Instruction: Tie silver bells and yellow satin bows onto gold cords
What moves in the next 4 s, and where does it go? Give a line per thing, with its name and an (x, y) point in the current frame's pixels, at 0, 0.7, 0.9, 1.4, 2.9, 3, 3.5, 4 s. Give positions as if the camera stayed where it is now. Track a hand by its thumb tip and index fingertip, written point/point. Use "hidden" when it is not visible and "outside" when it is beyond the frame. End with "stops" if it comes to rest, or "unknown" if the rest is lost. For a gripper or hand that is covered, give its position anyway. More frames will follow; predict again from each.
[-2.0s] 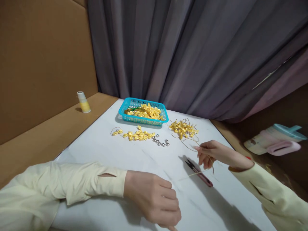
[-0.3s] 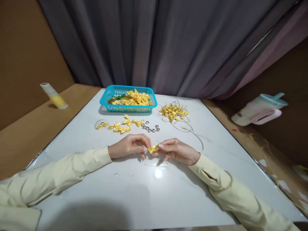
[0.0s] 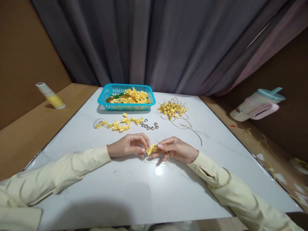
yellow satin bow: (152, 150) (151, 141) (150, 140) (150, 139) (149, 140) (149, 140) (149, 141) (150, 143)
needle with thin yellow thread: (154, 161) (154, 161) (154, 161) (153, 161) (152, 148) stops
left hand: (145, 151)/(148, 151) (152, 141)/(150, 148) (151, 140)/(148, 150) (150, 139)/(147, 147) (149, 140)/(146, 149) stops
right hand: (158, 147)/(153, 150) (155, 142)/(151, 143) (154, 143)/(150, 145) (156, 140)/(154, 144) (151, 146)/(153, 154) (151, 146)/(153, 155) (152, 147)/(153, 155) (153, 149)/(155, 157)

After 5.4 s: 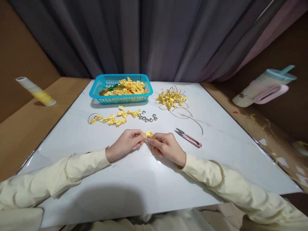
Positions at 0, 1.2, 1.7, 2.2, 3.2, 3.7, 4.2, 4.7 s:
yellow satin bow: (147, 135) (147, 132) (153, 128) (150, 132) (150, 132) (151, 133) (153, 143) (153, 143)
needle with thin yellow thread: (147, 141) (148, 137) hidden hidden hidden hidden (151, 152) (149, 152)
left hand: (148, 135)/(143, 143) (149, 133)/(145, 142) (150, 130)/(151, 132) (150, 136)/(152, 138) (150, 136)/(151, 140) (151, 137)/(152, 142) (152, 146)/(152, 149) (150, 144)/(153, 148)
right hand: (147, 139)/(152, 148) (151, 136)/(153, 145) (158, 134)/(158, 138) (154, 139)/(157, 145) (151, 142)/(156, 151) (150, 140)/(150, 147) (148, 135)/(143, 124) (145, 139)/(143, 127)

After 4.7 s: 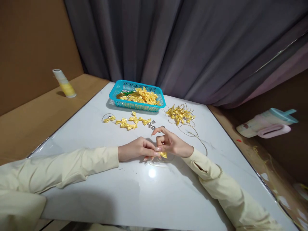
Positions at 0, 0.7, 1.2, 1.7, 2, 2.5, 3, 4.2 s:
yellow satin bow: (162, 155) (162, 151) (162, 151) (163, 158) (163, 154) (163, 154) (162, 158) (161, 161)
needle with thin yellow thread: (158, 162) (159, 158) (159, 158) (185, 134) (205, 129) (193, 135) (172, 148) (160, 146)
left hand: (159, 155)/(161, 160) (160, 153)/(158, 157) (161, 155)/(160, 159) (162, 162)/(160, 166) (163, 158)/(161, 163) (164, 154)/(162, 160) (164, 155)/(161, 159) (162, 157)/(161, 161)
right hand: (156, 149)/(154, 136) (162, 139)/(166, 152) (157, 138)/(167, 149) (217, 101)/(203, 109) (245, 100)/(230, 106) (222, 109)/(210, 113) (179, 126)/(183, 130) (166, 129)/(163, 132)

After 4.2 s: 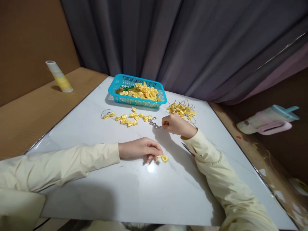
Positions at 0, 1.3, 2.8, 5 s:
yellow satin bow: (163, 158) (163, 158) (163, 159) (165, 150)
silver bell: hidden hidden (152, 128) (160, 150)
needle with thin yellow thread: (161, 142) (158, 141) (157, 140) (247, 164)
left hand: (163, 154)/(162, 158) (164, 154)/(162, 158) (164, 155)/(162, 158) (165, 150)/(161, 151)
right hand: (167, 126)/(164, 129) (159, 127)/(155, 129) (152, 130)/(145, 126) unknown

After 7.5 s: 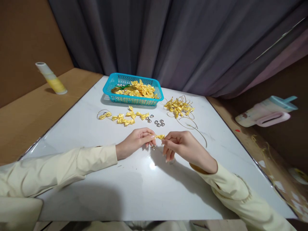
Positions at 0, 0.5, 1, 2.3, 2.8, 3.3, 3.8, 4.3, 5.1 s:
yellow satin bow: (159, 137) (159, 137) (156, 136) (156, 133) (156, 136) (157, 134) (162, 143) (167, 151) (167, 138)
needle with thin yellow thread: (162, 145) (162, 145) (159, 143) (158, 142) (158, 142) (159, 144) (160, 138) (165, 139) (181, 124)
left hand: (157, 136)/(156, 137) (157, 136)/(156, 138) (156, 137)/(155, 138) (155, 134)/(154, 134) (156, 136)/(155, 137) (156, 133)/(155, 135) (160, 141)/(160, 142) (163, 148)/(161, 150) (162, 137)/(161, 139)
right hand: (162, 143)/(165, 149) (162, 143)/(165, 149) (160, 143)/(160, 149) (157, 142)/(158, 148) (160, 139)/(159, 147) (163, 126)/(165, 132) (156, 134)/(150, 130) (162, 129)/(158, 121) (194, 111)/(197, 110)

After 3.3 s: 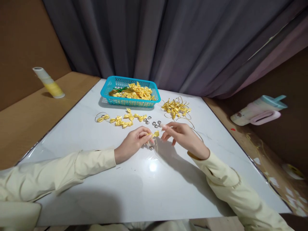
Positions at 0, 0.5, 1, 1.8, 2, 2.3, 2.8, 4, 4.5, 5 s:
yellow satin bow: (154, 135) (160, 144) (165, 151) (163, 138) (163, 137) (162, 136) (160, 139) (161, 141) (161, 144) (161, 141)
silver bell: (151, 148) hidden hidden hidden hidden hidden hidden (159, 152) (159, 151) (155, 145)
needle with thin yellow thread: (157, 144) (158, 139) (162, 139) (178, 125) (177, 125) (177, 127) (167, 136) (165, 155) (168, 148) (173, 146)
left hand: (154, 134)/(152, 136) (157, 142)/(158, 142) (160, 148)/(159, 151) (159, 137)/(158, 140) (158, 136)/(157, 138) (158, 134)/(157, 137) (157, 136)/(157, 139) (159, 138)/(159, 141) (159, 139)/(159, 143) (158, 137)/(159, 140)
right hand: (160, 127)/(162, 133) (154, 135)/(148, 131) (159, 130)/(156, 122) (190, 112)/(193, 111) (190, 111)/(192, 111) (190, 112)/(194, 112) (176, 123)/(176, 118) (159, 148)/(159, 147) (172, 138)/(164, 127) (172, 131)/(165, 125)

